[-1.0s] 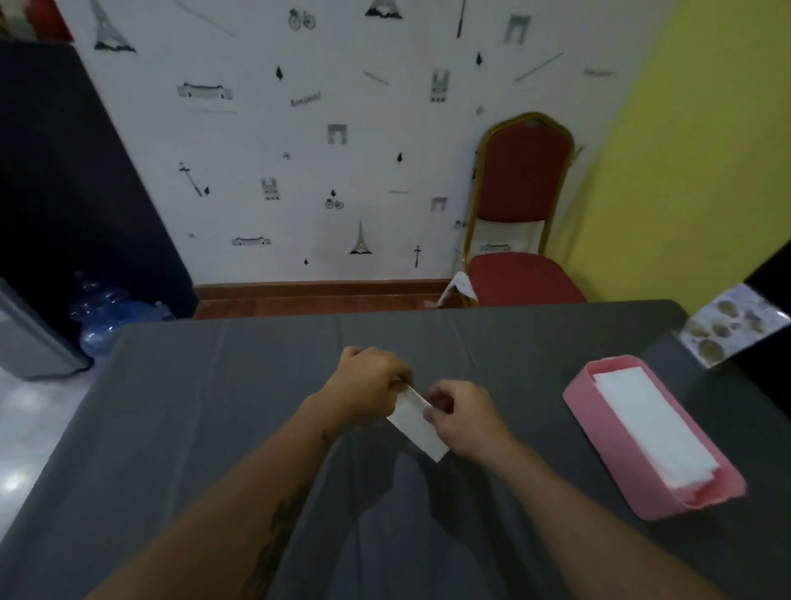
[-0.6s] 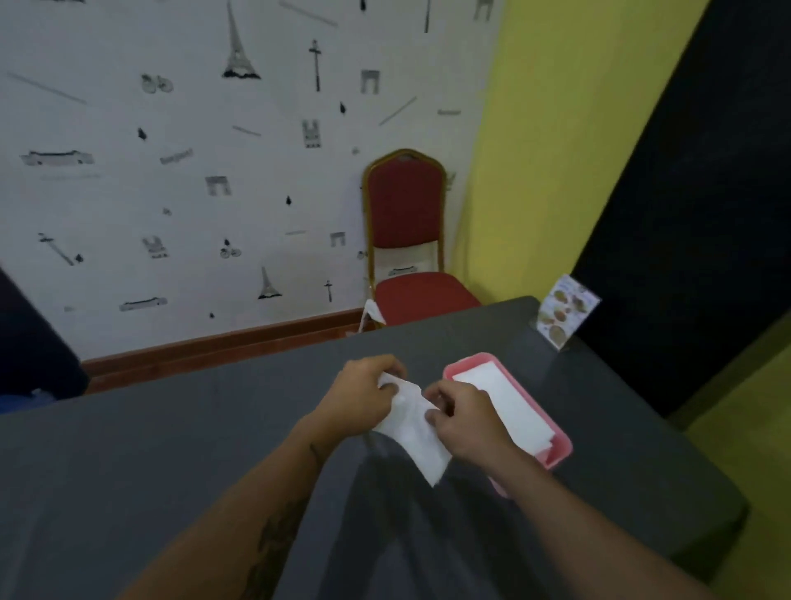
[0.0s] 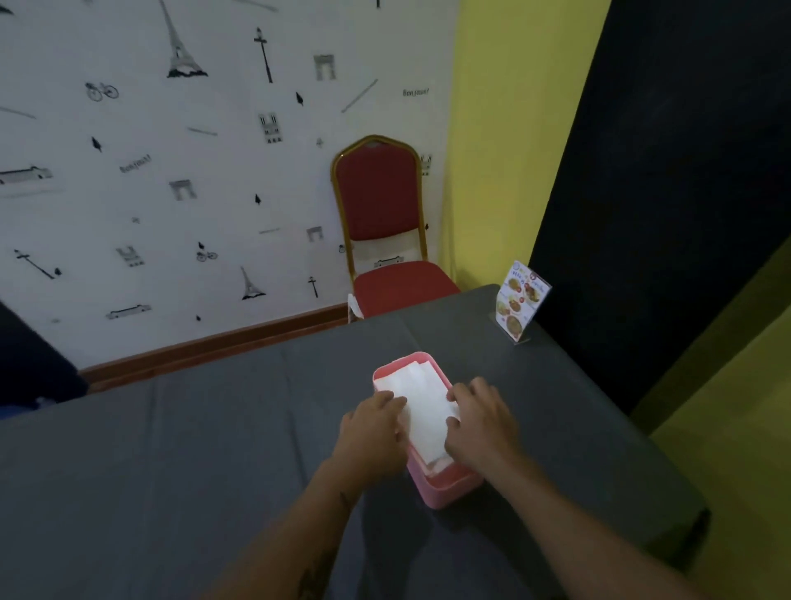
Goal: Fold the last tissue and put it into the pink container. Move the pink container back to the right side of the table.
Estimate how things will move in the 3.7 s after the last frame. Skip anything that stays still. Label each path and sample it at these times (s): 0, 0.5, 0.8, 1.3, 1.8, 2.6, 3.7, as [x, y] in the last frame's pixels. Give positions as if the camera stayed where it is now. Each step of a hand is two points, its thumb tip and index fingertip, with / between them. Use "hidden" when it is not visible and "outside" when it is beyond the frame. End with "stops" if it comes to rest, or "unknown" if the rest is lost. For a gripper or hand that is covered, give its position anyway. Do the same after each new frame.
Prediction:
folded white tissue: [420, 406] [427, 408] [420, 409] [418, 413] [422, 413] [430, 418] [592, 391]
pink rectangular container: [426, 430] [426, 430] [426, 430] [426, 430] [426, 430] [430, 432] [587, 408]
left hand: [411, 431]/[405, 392] [433, 434]/[422, 402] [428, 429]/[413, 399] [420, 431]/[407, 393] [286, 498]/[284, 457] [397, 467]/[374, 449] [611, 430]/[585, 403]
right hand: [441, 420]/[448, 388] [441, 442]/[449, 420] [426, 448]/[426, 391] [432, 421]/[425, 380] [393, 459]/[400, 429] [478, 448]/[478, 431] [643, 429]/[631, 410]

